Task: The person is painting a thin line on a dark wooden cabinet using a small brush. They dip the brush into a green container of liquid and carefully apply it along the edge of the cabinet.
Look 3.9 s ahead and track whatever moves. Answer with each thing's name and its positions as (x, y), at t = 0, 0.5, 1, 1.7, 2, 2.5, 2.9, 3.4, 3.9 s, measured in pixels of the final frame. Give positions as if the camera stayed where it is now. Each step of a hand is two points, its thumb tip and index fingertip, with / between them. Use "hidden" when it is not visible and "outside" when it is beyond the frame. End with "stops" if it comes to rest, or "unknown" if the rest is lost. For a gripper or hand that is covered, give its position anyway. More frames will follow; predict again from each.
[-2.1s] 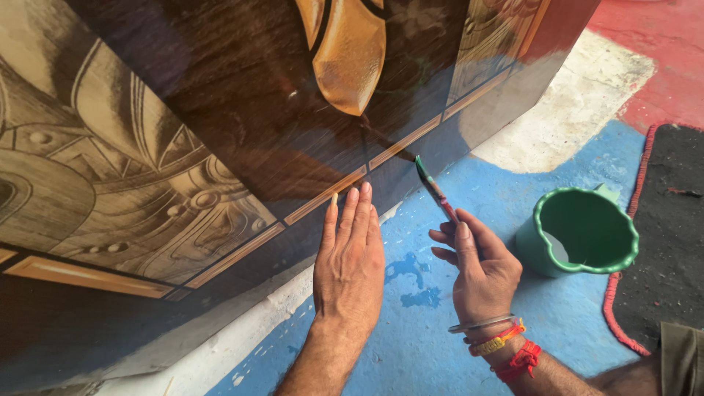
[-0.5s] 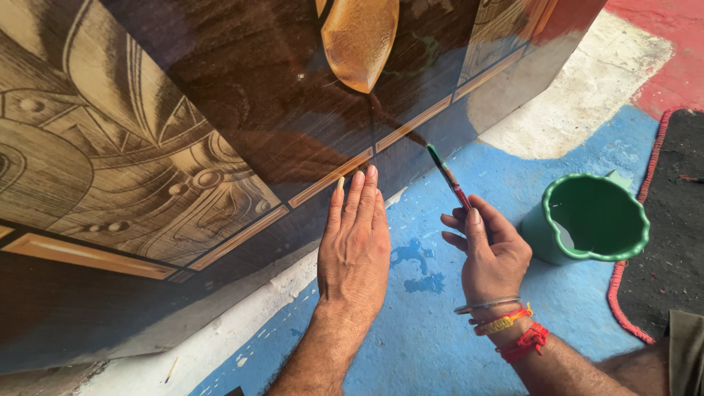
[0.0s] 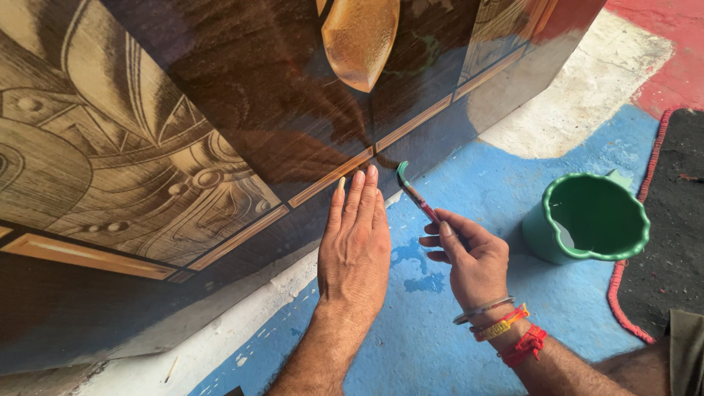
small paintbrush with green bristles: (424, 206) (410, 216) (422, 211) (444, 198) (419, 217) (410, 230) (423, 213) (447, 203) (411, 226)
right hand: (444, 227)/(437, 212) (436, 231)/(428, 220) (445, 225)/(438, 215) (458, 222)/(455, 207) (435, 235)/(427, 220) (427, 243)/(417, 229) (440, 228)/(434, 214) (459, 220)/(455, 207) (424, 246)/(418, 229)

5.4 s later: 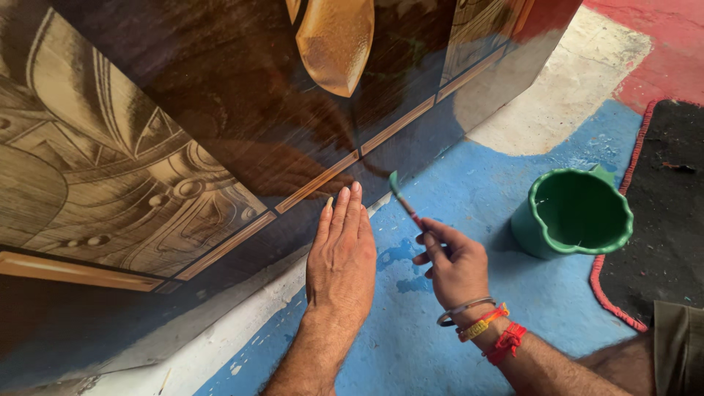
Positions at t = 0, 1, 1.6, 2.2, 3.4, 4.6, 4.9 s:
small paintbrush with green bristles: (415, 217) (411, 219) (429, 210) (396, 233) (427, 212) (397, 237) (418, 216)
right hand: (427, 236)/(423, 222) (427, 234)/(422, 221) (436, 231)/(436, 215) (411, 249)/(402, 236) (433, 233)/(433, 214) (410, 250)/(399, 235) (431, 236)/(426, 220)

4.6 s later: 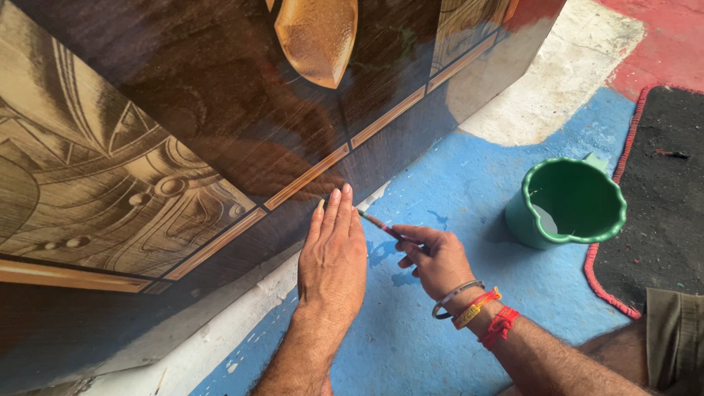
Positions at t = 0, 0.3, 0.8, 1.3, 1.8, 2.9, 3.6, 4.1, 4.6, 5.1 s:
small paintbrush with green bristles: (391, 231) (411, 210) (411, 209) (386, 237) (407, 214) (400, 211) (438, 179) (443, 175) (428, 183) (451, 161)
right hand: (404, 244)/(393, 229) (424, 229)/(419, 213) (422, 233)/(419, 215) (402, 252)/(391, 238) (422, 232)/(417, 216) (419, 230)/(410, 213) (452, 201)/(448, 179) (451, 203)/(450, 179) (453, 205)/(437, 183) (473, 183)/(461, 161)

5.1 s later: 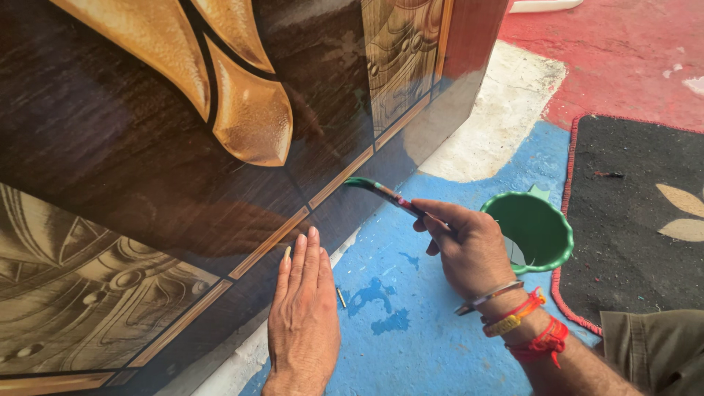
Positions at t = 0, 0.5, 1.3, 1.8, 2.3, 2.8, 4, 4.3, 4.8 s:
small paintbrush with green bristles: (405, 204) (425, 194) (390, 229) (409, 208) (399, 219) (390, 234) (380, 240) (377, 246) (414, 217)
right hand: (427, 222)/(414, 203) (437, 219)/(432, 197) (412, 244)/(399, 226) (424, 228)/(418, 209) (411, 237)/(406, 220) (412, 247)/(400, 232) (399, 255)/(387, 239) (400, 257)/(384, 244) (421, 234)/(420, 217)

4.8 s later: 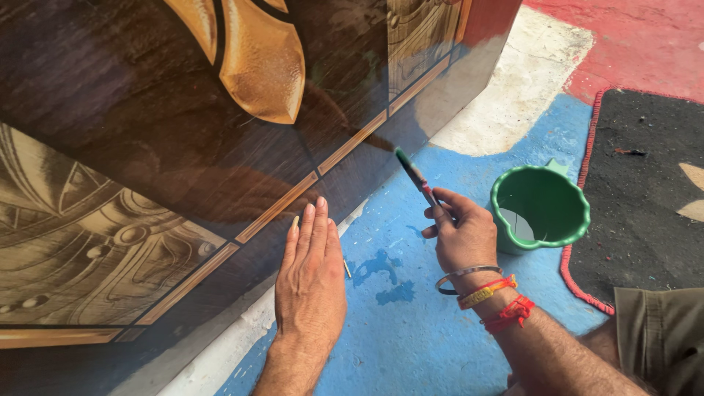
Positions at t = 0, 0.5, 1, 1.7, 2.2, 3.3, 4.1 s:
small paintbrush with green bristles: (427, 191) (394, 212) (388, 221) (410, 201) (382, 229) (398, 214) (393, 225)
right hand: (434, 209)/(433, 192) (409, 231)/(402, 214) (413, 233)/(401, 218) (420, 221)/(418, 201) (398, 244)/(387, 227) (406, 230)/(401, 213) (405, 240)/(396, 221)

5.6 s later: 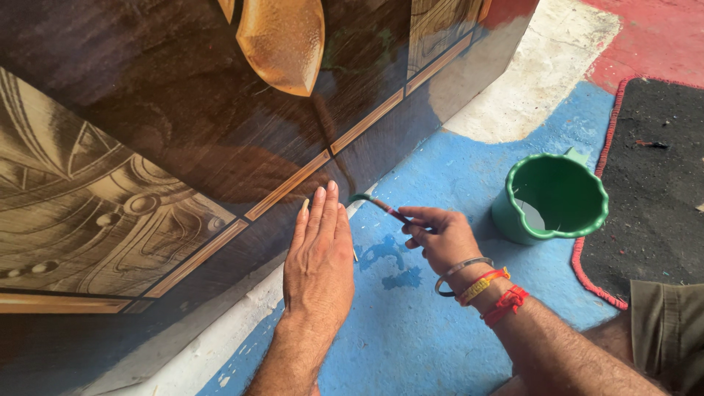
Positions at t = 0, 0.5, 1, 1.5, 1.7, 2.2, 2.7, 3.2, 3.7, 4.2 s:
small paintbrush with green bristles: (397, 215) (399, 214) (372, 236) (411, 200) (409, 204) (388, 218) (384, 227) (405, 199) (395, 201) (367, 219)
left hand: (345, 247)/(341, 201) (344, 244)/(340, 203) (346, 242)/(339, 203) (344, 245)/(341, 201) (345, 245)/(339, 204) (345, 243)/(339, 203) (343, 243)/(339, 203) (343, 247)/(338, 207) (336, 254)/(334, 207) (328, 259)/(325, 213)
right hand: (410, 230)/(402, 212) (409, 235)/(404, 218) (391, 251)/(379, 235) (421, 222)/(419, 205) (418, 226)/(416, 208) (400, 236)/(393, 220) (402, 239)/(387, 223) (420, 217)/(415, 200) (406, 234)/(405, 209) (388, 249)/(379, 225)

